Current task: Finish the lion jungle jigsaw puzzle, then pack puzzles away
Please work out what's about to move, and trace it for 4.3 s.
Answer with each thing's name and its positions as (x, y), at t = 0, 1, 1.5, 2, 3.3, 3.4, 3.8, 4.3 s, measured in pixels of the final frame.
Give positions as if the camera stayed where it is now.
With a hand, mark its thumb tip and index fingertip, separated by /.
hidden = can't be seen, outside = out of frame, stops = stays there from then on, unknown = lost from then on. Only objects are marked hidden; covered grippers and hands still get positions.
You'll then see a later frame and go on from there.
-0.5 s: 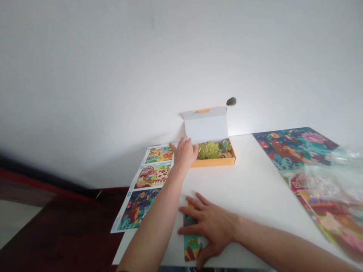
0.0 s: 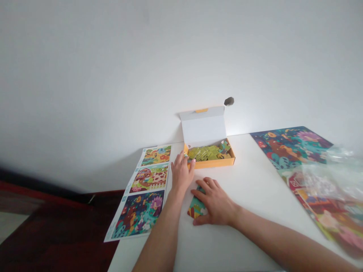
orange puzzle box: (209, 153) (209, 153) (209, 153) (209, 153) (209, 170) (208, 176) (209, 175) (211, 175)
jungle puzzle pieces: (198, 206) (210, 186) (213, 183) (214, 171) (220, 171) (220, 171) (220, 171) hidden
left hand: (193, 160)/(191, 157) (212, 196)/(206, 187) (211, 192)/(207, 182) (207, 171)/(202, 175) (176, 158)/(177, 157) (177, 157)/(178, 156) (166, 156)/(177, 155) (184, 161)/(185, 156)
right hand: (194, 227)/(192, 193) (211, 182)/(213, 177) (220, 168)/(220, 172) (222, 165)/(222, 169) (242, 148)/(237, 147) (235, 151)/(232, 147) (235, 155)/(229, 149) (231, 161)/(226, 152)

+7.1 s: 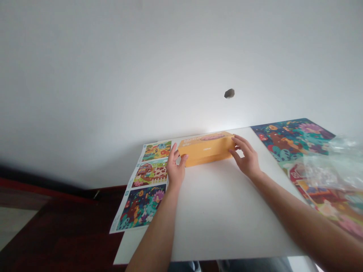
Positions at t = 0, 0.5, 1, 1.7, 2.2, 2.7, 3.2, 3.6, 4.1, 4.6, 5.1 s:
orange puzzle box: (207, 149) (206, 149) (206, 145) (206, 140) stops
farm jigsaw puzzle: (331, 199) (331, 199) (331, 199) (331, 199) (331, 199) outside (331, 219) (271, 207) (242, 207) (236, 201) (236, 201)
clear printed plastic bag: (324, 173) (324, 173) (324, 173) (324, 173) (324, 173) (318, 173) (289, 183) (235, 176) (216, 177) (211, 177) (200, 150)
clear printed plastic bag: (347, 153) (347, 153) (347, 153) (347, 153) (347, 153) outside (335, 173) (271, 166) (244, 166) (267, 143) (272, 140)
left hand: (188, 155)/(176, 144) (191, 157)/(179, 144) (192, 160)/(187, 146) (195, 162)/(186, 145) (200, 164)/(201, 153) (216, 175)/(222, 165) (223, 180)/(229, 172) (218, 175)/(222, 168) (211, 171)/(213, 160) (205, 169)/(203, 155) (182, 154)/(177, 148)
right hand: (233, 151)/(232, 139) (233, 151)/(228, 145) (227, 156)/(225, 141) (250, 158)/(250, 145) outside (344, 186)/(343, 168) (305, 204)/(308, 180) (249, 191)/(256, 172) (224, 193)/(232, 173) (278, 158)/(265, 154) (287, 145)/(288, 139)

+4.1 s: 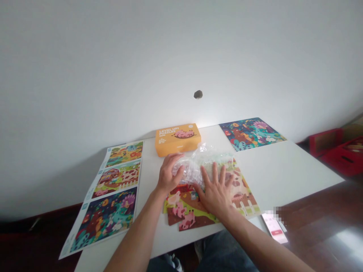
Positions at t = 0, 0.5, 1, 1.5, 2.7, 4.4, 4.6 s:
clear printed plastic bag: (188, 172) (184, 173) (173, 150) (178, 160) hidden (174, 181) (176, 191)
clear printed plastic bag: (211, 158) (226, 136) (232, 135) stops
brown and pink puzzle piece: hidden (169, 218) (169, 218) (169, 218) (169, 218) (192, 154) (190, 170)
left hand: (183, 167)/(184, 157) (178, 166)/(175, 153) (153, 153)/(148, 148) (151, 155)/(148, 147) unknown
right hand: (196, 186)/(203, 166) (234, 148)/(227, 146) (243, 138)/(244, 134) (197, 157)/(199, 159) (187, 175)/(179, 160) (195, 153)/(197, 161) (189, 172)/(195, 177)

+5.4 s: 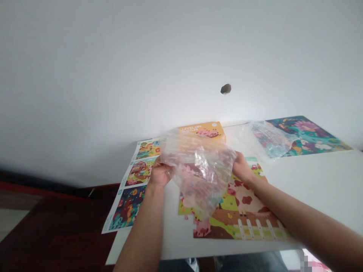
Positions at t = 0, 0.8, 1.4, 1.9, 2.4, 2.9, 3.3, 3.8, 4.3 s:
clear printed plastic bag: (197, 170) (162, 186) (161, 186) (178, 195) (205, 180) (208, 184) (207, 188) stops
pale blue sky puzzle pieces: hidden (214, 162) (215, 161) (216, 161) (224, 157) (216, 166) (211, 192) stops
left hand: (171, 163)/(170, 160) (160, 147)/(163, 160) (164, 151)/(166, 160) (177, 160)/(177, 160) (181, 159)/(182, 159) (190, 159)/(190, 163) (194, 161)/(195, 163) stops
right hand: (219, 158)/(217, 156) (210, 163)/(217, 158) (213, 158)/(217, 159) (217, 157)/(216, 159) (227, 148)/(228, 155) (222, 153)/(218, 163) (218, 158)/(216, 164) (223, 153)/(224, 159) (234, 174)/(224, 166)

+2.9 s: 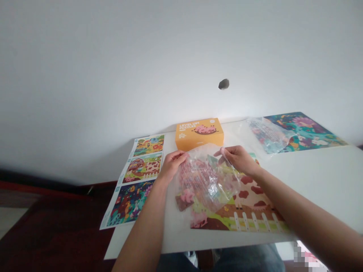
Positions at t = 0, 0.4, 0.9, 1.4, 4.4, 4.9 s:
clear printed plastic bag: (205, 180) (205, 184) (204, 183) (204, 183) (179, 180) (207, 184)
pale blue sky puzzle pieces: (213, 162) (209, 188) (208, 190) (209, 190) hidden (185, 206)
red barn puzzle piece: hidden hidden hidden hidden (220, 154) (218, 162)
left hand: (187, 156)/(187, 159) (192, 158)/(193, 160) (191, 158)/(192, 160) (190, 158)/(191, 159) (173, 150)/(174, 152) (193, 156)/(196, 155)
right hand: (219, 149)/(216, 159) (216, 154)/(213, 160) (221, 149)/(221, 155) (231, 170)/(222, 162) (220, 150)/(219, 154) (216, 162)/(215, 163)

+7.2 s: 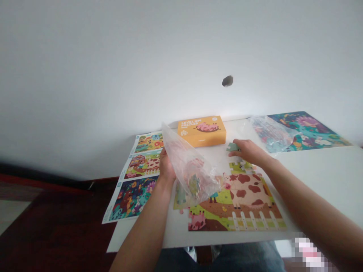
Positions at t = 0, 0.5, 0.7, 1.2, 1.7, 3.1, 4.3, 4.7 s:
farm jigsaw puzzle: (226, 194) (226, 194) (226, 194) (226, 194) (226, 194) (226, 194) (218, 189) (215, 187)
clear printed plastic bag: (187, 167) (186, 167) (187, 167) (178, 166) (207, 175) (197, 173) (176, 160) (178, 161)
pale blue sky puzzle pieces: hidden hidden hidden hidden (182, 196) hidden hidden (176, 183)
teal and green puzzle pieces: (233, 148) (231, 156) (231, 156) (225, 157) (230, 151) (196, 169) (183, 175) (187, 170)
right hand: (231, 154)/(235, 150) (227, 158)/(235, 158) (226, 157)/(234, 157) (220, 158)/(228, 158) (223, 150)/(230, 154) (186, 152)/(184, 158) (240, 188)/(231, 164) (231, 176)/(235, 168)

